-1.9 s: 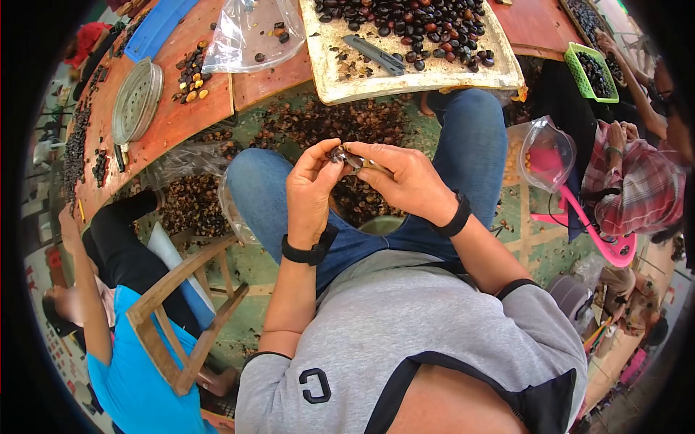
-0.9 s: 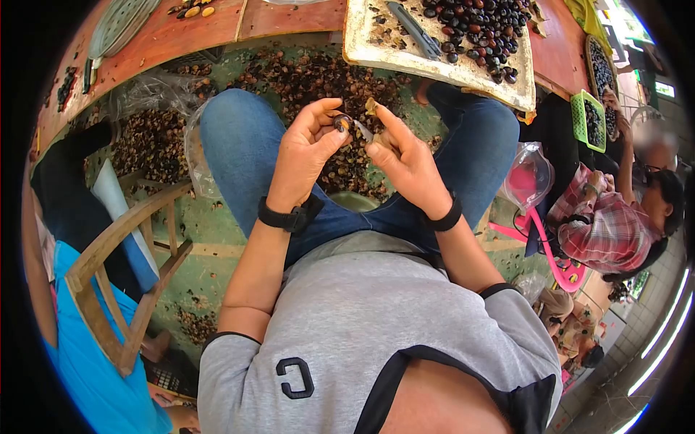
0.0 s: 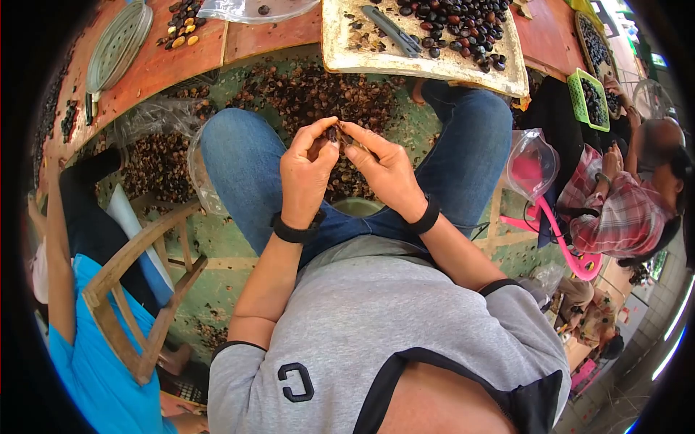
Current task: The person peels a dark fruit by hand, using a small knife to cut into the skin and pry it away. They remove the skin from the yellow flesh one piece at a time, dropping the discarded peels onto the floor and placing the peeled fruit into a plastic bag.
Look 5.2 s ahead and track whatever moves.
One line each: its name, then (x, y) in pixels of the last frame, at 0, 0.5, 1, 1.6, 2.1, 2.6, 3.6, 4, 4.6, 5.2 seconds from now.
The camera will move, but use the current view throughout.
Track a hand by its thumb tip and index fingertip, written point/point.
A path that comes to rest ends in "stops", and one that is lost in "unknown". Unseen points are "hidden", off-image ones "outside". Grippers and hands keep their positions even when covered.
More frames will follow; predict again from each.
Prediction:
small paring knife: (354, 144) (363, 129) (360, 146) (340, 142) (381, 116) (357, 149) (350, 146) (351, 150) (354, 148) (346, 148)
right hand: (349, 151)/(345, 125) (365, 137)/(365, 106) (361, 160)/(353, 130) (347, 151)/(338, 123) (380, 118)/(376, 102) (362, 163)/(354, 129) (352, 162)/(349, 124) (349, 161)/(341, 132) (359, 162)/(351, 127) (349, 152)/(340, 130)

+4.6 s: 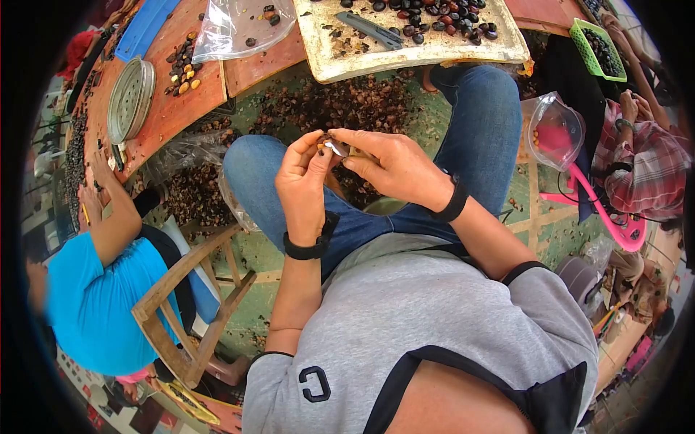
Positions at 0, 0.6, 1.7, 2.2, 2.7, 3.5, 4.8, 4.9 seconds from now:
small paring knife: (344, 151) (341, 152) (340, 153) (350, 131) (343, 155) (345, 157) (346, 165) (347, 167)
right hand: (351, 162)/(338, 131) (343, 155)/(332, 136) (348, 167)/(336, 139) (357, 143)/(344, 128) (349, 169)/(339, 135) (352, 169)/(341, 136) (356, 171)/(343, 143) (356, 176)/(341, 145)

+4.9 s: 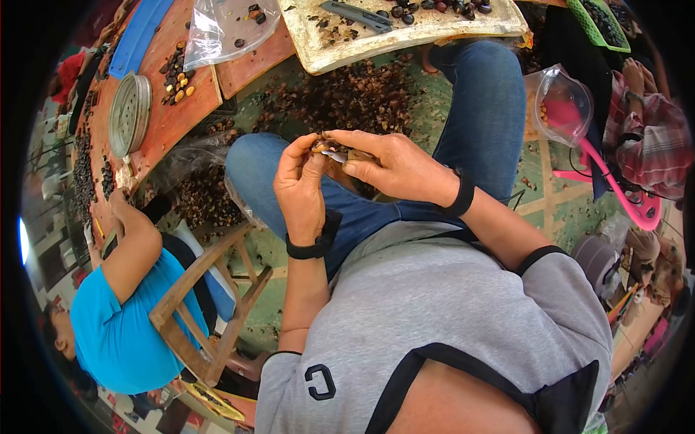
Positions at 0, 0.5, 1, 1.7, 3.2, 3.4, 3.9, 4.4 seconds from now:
small paring knife: (341, 157) (345, 153) (345, 149) (356, 160) (351, 155) (351, 150) (351, 152) (351, 145)
partly peeled dark fruit with yellow flesh: (320, 146) (324, 149) (328, 148) (338, 160) (335, 141) stops
left hand: (316, 154)/(311, 136) (320, 153)/(318, 137) (326, 152)/(314, 127) (339, 167)/(326, 133) (327, 144)/(334, 127) (333, 145)/(337, 130) (330, 145)/(332, 132) (330, 147)/(330, 137)
right hand: (351, 165)/(333, 135) (356, 162)/(336, 137) (353, 158)/(338, 146) (368, 167)/(347, 148) (360, 170)/(347, 131) (358, 166)/(347, 131) (360, 168)/(346, 131) (357, 155)/(343, 130)

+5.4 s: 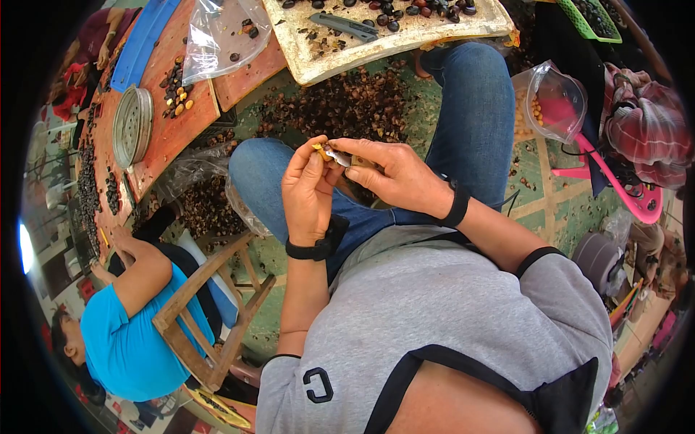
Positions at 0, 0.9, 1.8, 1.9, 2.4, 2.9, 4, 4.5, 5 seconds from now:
small paring knife: (344, 159) (347, 159) (355, 152) (355, 152) (355, 156) (355, 150) (366, 196) (350, 161) (404, 64)
left hand: (312, 155)/(319, 137) (320, 155)/(327, 140) (340, 151)/(331, 136) (338, 152)/(331, 136) (324, 156)/(327, 139) (331, 149)/(331, 130) (230, 190)/(229, 183) (235, 49)/(232, 39) (258, 35)/(256, 26)
right hand: (352, 172)/(335, 139) (357, 171)/(341, 142) (359, 161)/(347, 138) (359, 162)/(345, 138) (358, 163)/(344, 135) (361, 159)/(345, 139) (384, 198)/(381, 182) (398, 154)/(386, 124) (476, 73)/(409, 36)

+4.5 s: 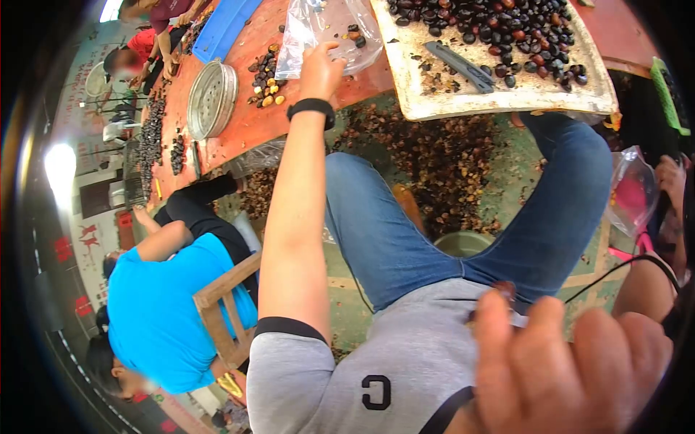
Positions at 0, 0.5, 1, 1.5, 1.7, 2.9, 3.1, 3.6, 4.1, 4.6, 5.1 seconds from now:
small paring knife: (478, 315) (552, 221) (459, 197) (453, 195) (451, 191) (449, 206) (449, 206) (453, 206) (450, 214) (456, 209) (449, 216)
dark round fruit: (359, 41) (361, 42) (365, 90) (411, 163) (429, 174) (430, 193) (429, 195) (432, 198) (431, 200) (434, 203) (428, 201)
left hand: (340, 57)/(336, 44) (365, 46)/(364, 36) (368, 97)/(361, 79) (416, 175)/(413, 151) (432, 183)/(432, 160) (433, 202)/(433, 178) (432, 204)/(435, 179) (428, 209)/(427, 180) (426, 206)/(428, 184) stops
right hand: (515, 317)/(521, 307) (600, 253)/(570, 198) (471, 214)/(468, 187) (456, 213)/(450, 185) (458, 205)/(458, 175) (451, 219)/(446, 192) (452, 219)/(447, 190) (452, 217)/(441, 196) (460, 218)/(452, 190) (455, 219)/(445, 199) (455, 229)/(449, 197)

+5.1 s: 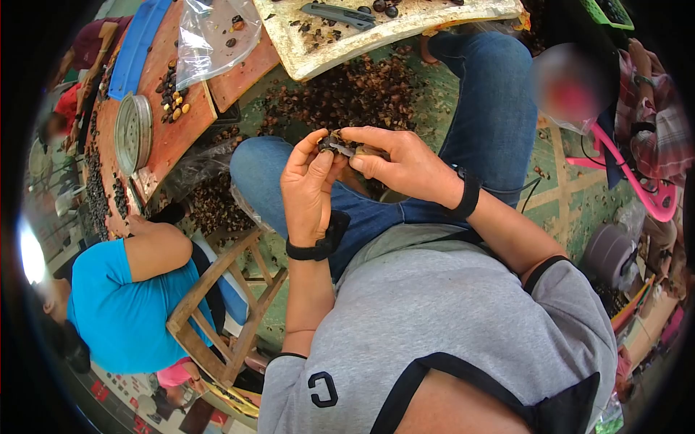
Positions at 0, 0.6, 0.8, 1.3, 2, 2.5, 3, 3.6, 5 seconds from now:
small paring knife: (350, 151) (357, 156) (359, 154) (359, 135) (351, 150) (358, 151) (351, 148) (350, 148) (347, 154)
dark round fruit: (327, 144) (334, 152) (338, 156) (324, 145) (325, 143) (336, 146) stops
left hand: (326, 153)/(322, 132) (327, 158)/(325, 143) (332, 161)/(332, 146) (324, 155)/(317, 133) (325, 152)/(319, 134) (341, 152)/(329, 132) (343, 151)/(332, 129) (344, 149)/(330, 131) (333, 150)/(321, 136)
right hand: (359, 161)/(345, 133) (364, 165)/(347, 144) (363, 164)/(347, 142) (365, 143)/(355, 132) (355, 160)/(349, 132) (362, 159)/(349, 134) (358, 158)/(349, 129) (359, 156)/(348, 133) (356, 163)/(345, 141)

